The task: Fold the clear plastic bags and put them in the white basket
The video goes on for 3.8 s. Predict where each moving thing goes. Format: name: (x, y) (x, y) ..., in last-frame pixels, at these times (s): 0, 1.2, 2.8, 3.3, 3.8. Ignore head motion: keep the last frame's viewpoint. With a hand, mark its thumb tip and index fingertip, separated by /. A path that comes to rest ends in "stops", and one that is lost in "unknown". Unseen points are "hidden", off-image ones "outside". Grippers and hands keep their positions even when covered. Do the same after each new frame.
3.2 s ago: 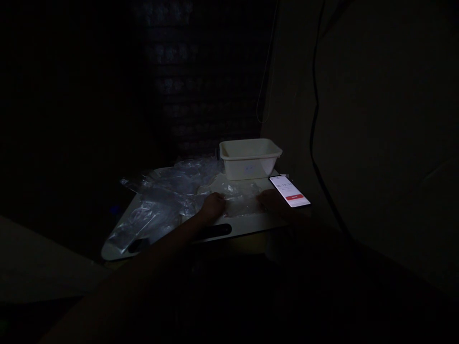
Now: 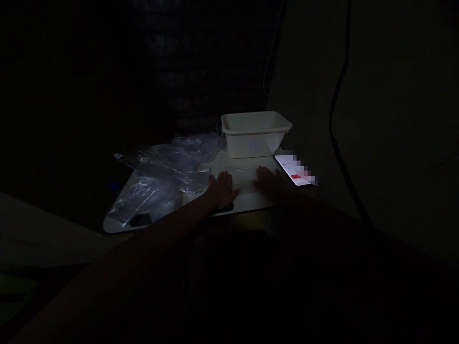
clear plastic bag: (242, 179) (243, 178) (249, 173) (240, 167) (232, 173)
left hand: (239, 190)/(231, 177) (240, 184)/(233, 173) (250, 192)/(247, 196) (223, 152)/(230, 154) (225, 165)/(225, 165)
right hand: (260, 188)/(253, 180) (253, 180)/(249, 174) (261, 166)/(252, 161) (270, 149)/(246, 159) (250, 164)/(244, 165)

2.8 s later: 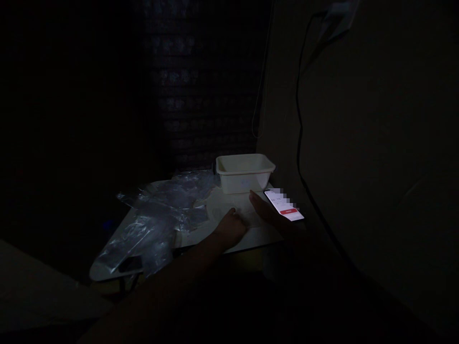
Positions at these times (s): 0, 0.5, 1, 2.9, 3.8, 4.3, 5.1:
clear plastic bag: (242, 210) (234, 205) (227, 211) (233, 215) (227, 218) (236, 218) (235, 213)
left hand: (243, 230)/(241, 234) (218, 192)/(224, 194) (220, 203)/(220, 204) (218, 209)/(221, 202) (225, 222)/(224, 211) (226, 221)/(224, 211) (225, 211)/(227, 207)
right hand: (254, 203)/(245, 197) (259, 189)/(239, 196) (243, 202)/(237, 203) unknown

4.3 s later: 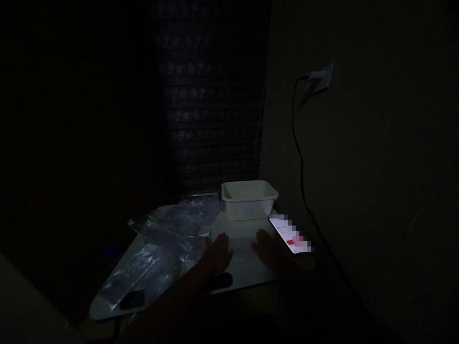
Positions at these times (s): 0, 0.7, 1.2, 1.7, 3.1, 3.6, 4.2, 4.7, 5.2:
clear plastic bag: (242, 247) (241, 242) (235, 232) (238, 229) (235, 239) (230, 241) (229, 247) (230, 246) (237, 243)
left hand: (232, 251)/(230, 239) (231, 240)/(233, 235) (230, 228)/(228, 234) (233, 230)/(231, 232) unknown
right hand: (256, 246)/(252, 240) (250, 229)/(247, 229) (246, 216)/(244, 213) (237, 230)/(238, 231) (254, 231)/(248, 220) (230, 240)/(226, 229) (227, 248)/(224, 238) (229, 246)/(229, 236) (247, 235)/(243, 235)

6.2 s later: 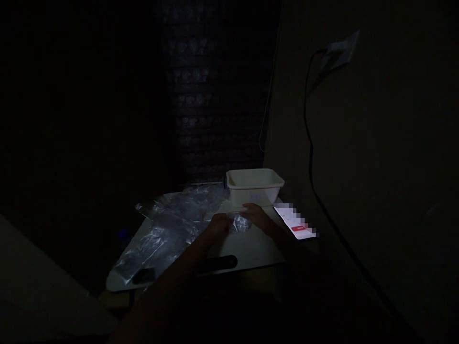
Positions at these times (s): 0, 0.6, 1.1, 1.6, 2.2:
clear plastic bag: (240, 223) (238, 215) (238, 216) (251, 174) (251, 184)
left hand: (234, 221)/(231, 224) (234, 218)/(231, 222) (232, 214)/(230, 221) (229, 178)/(222, 179) (233, 197)/(227, 188)
right hand: (240, 214)/(242, 209) (243, 215)/(244, 217) (244, 216)/(250, 221) (256, 174)/(262, 180) (257, 186)/(260, 189)

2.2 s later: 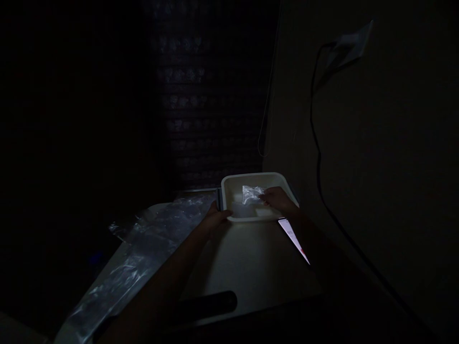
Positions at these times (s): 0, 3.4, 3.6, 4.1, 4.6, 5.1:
right hand: (259, 197)/(263, 202) (241, 231)/(237, 231) (234, 235)/(230, 236) (240, 230)/(237, 233) (243, 231)/(240, 234) (246, 234)/(243, 236)

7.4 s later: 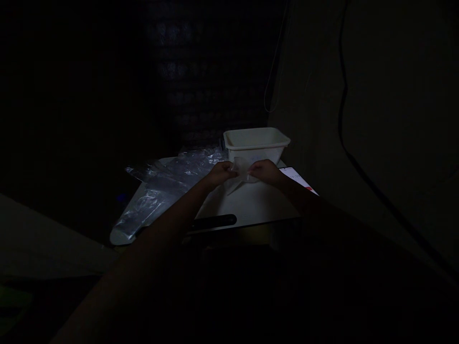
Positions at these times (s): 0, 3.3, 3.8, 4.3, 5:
clear plastic bag: (239, 178) hidden (248, 197) (247, 196) (250, 194)

